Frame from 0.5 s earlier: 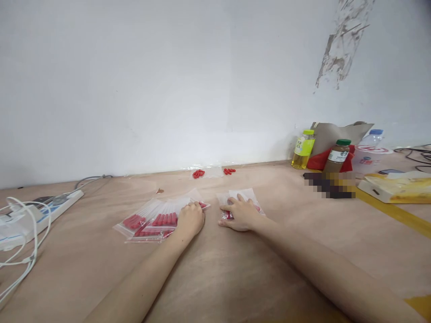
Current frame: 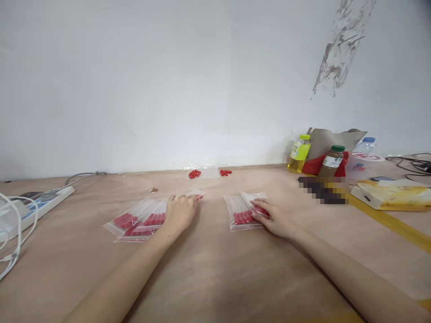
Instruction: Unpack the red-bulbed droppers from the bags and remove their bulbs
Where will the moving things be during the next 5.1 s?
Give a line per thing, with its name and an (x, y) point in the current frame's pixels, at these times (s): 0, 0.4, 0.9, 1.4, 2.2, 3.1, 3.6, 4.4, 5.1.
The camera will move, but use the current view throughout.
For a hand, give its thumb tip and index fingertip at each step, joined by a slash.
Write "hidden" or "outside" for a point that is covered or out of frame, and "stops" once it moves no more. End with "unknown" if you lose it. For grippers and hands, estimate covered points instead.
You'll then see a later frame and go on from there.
stack of bagged droppers: (247, 211) (253, 209) (256, 207) (274, 203) stops
clear zip bag: hidden hidden hidden hidden (209, 209) (211, 212) (210, 212) (208, 211) (212, 231)
left hand: (195, 200)/(194, 203) (237, 207)/(240, 201) (201, 234)/(198, 211) (170, 228)/(172, 211) (214, 221)/(218, 214) (210, 224)/(210, 228) (210, 225)/(209, 228) (212, 218)/(214, 222) (214, 239)/(221, 219)
right hand: (254, 212)/(249, 201) (266, 200)/(257, 195) (233, 227)/(230, 210) (259, 219)/(254, 204) (223, 218)/(217, 219) (224, 222)/(219, 226) (225, 218)/(220, 221) (219, 220)/(217, 222) (234, 222)/(230, 224)

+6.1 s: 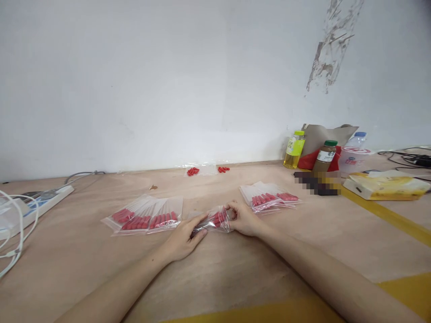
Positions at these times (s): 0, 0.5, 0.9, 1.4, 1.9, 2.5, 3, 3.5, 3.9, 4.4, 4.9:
clear zip bag: (211, 222) (212, 222) (211, 223) (209, 223) (209, 221) (209, 218) (209, 218) (210, 218) (211, 217) (217, 212) (216, 214)
bunch of red-bulbed droppers: hidden (220, 217) (223, 216) (232, 211) (246, 193) (239, 202) (235, 203) (232, 206) (232, 205) (237, 204) (241, 203)
right hand: (223, 225)/(223, 216) (220, 225)/(220, 219) (227, 224)/(230, 213) (238, 210)/(239, 205) (249, 196)/(242, 193) (241, 211)/(233, 209) (241, 206)/(237, 206) (237, 213)/(232, 208) (239, 209)/(239, 207) (245, 207)/(240, 210) (239, 215)/(237, 208)

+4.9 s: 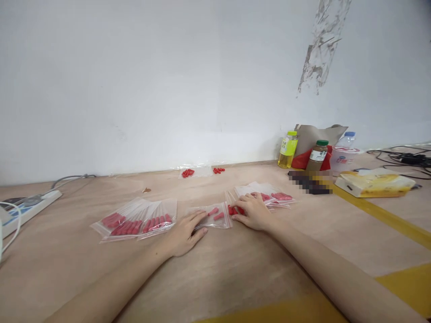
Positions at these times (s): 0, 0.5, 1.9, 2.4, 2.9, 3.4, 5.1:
clear zip bag: (210, 216) (204, 228) (205, 231) (203, 225) (202, 231) (199, 231) (138, 223)
pair of red-bulbed droppers: hidden (212, 226) (225, 233) (244, 184) (235, 201) (233, 202) (238, 204)
left hand: (206, 229)/(210, 213) (196, 234)/(203, 219) (197, 247)/(203, 227) (198, 233)/(203, 222) (205, 235)/(207, 220) (207, 236)/(205, 222) (146, 190)/(135, 180)
right hand: (233, 217)/(232, 209) (217, 232)/(216, 220) (233, 237)/(229, 231) (248, 187)/(245, 183) (223, 213)/(217, 211) (223, 218)/(221, 214) (251, 198)/(266, 199)

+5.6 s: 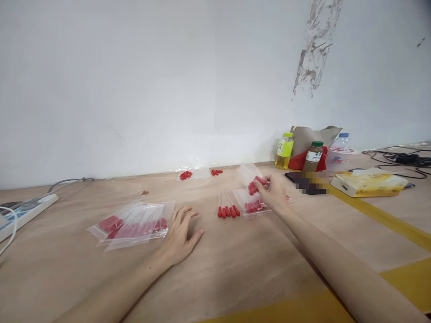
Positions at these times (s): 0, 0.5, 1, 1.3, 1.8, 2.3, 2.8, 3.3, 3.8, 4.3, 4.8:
clear zip bag: (252, 179) (208, 238) (205, 236) (202, 244) (203, 245) (203, 246) (201, 245) (197, 241) stops
left hand: (199, 227)/(198, 212) (207, 259)/(214, 226) (206, 242)/(210, 223) (212, 228)/(221, 228) (217, 235)/(217, 236) (217, 233)/(221, 233) (213, 229)/(214, 235) unknown
right hand: (255, 180)/(259, 182) (215, 230)/(218, 222) (217, 235)/(226, 220) (213, 238)/(227, 220) (213, 241)/(227, 224) (213, 238)/(223, 227) (221, 230)/(219, 234) (226, 240)/(222, 242) (215, 237)/(220, 244) (214, 251)/(212, 234) (211, 247)/(209, 237)

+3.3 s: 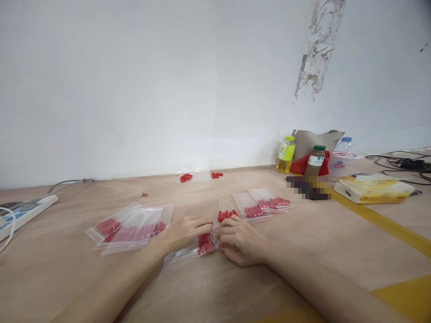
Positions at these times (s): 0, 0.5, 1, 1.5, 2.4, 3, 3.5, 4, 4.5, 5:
clear zip bag: (195, 247) (198, 247) (196, 246) (196, 247) (195, 242) (194, 244) (194, 244) (195, 256) stops
pair of red-bulbed droppers: hidden hidden hidden (210, 239) (236, 189) (221, 208) (227, 209) (233, 214) stops
right hand: (225, 246)/(221, 248) (214, 243)/(219, 251) (212, 258)/(211, 240) (209, 253)/(208, 243) (243, 191)/(240, 187) (211, 222)/(210, 222) (219, 224)/(216, 220) (215, 252)/(214, 251) (211, 258)/(209, 242) (216, 263)/(212, 247)

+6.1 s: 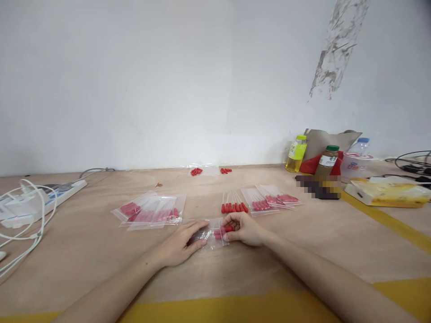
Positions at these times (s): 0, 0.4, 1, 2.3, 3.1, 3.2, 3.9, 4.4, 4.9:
clear zip bag: (208, 234) (210, 234) (209, 234) (208, 234) (209, 234) (209, 233) (206, 239) (202, 247) (158, 207)
pair of red-bulbed droppers: (222, 230) (222, 233) (223, 230) (237, 199) (240, 203) stops
single red-bulbed dropper: hidden hidden hidden (226, 236) (226, 236) (227, 235) (244, 194) (244, 201) (243, 202)
left hand: (205, 241)/(211, 223) (205, 241)/(211, 224) (204, 242)/(210, 224) (204, 241)/(211, 227) (204, 241)/(210, 224) (204, 241)/(210, 224) (203, 228)/(205, 227) (200, 229)/(194, 233) (149, 198)/(144, 195)
right hand: (223, 242)/(224, 229) (227, 227)/(230, 219) (228, 245)/(228, 233) (243, 204)/(230, 200) (235, 241)/(237, 234) (234, 242)/(235, 235) (244, 199)/(247, 200) (244, 204)/(244, 209) (243, 206)/(243, 210)

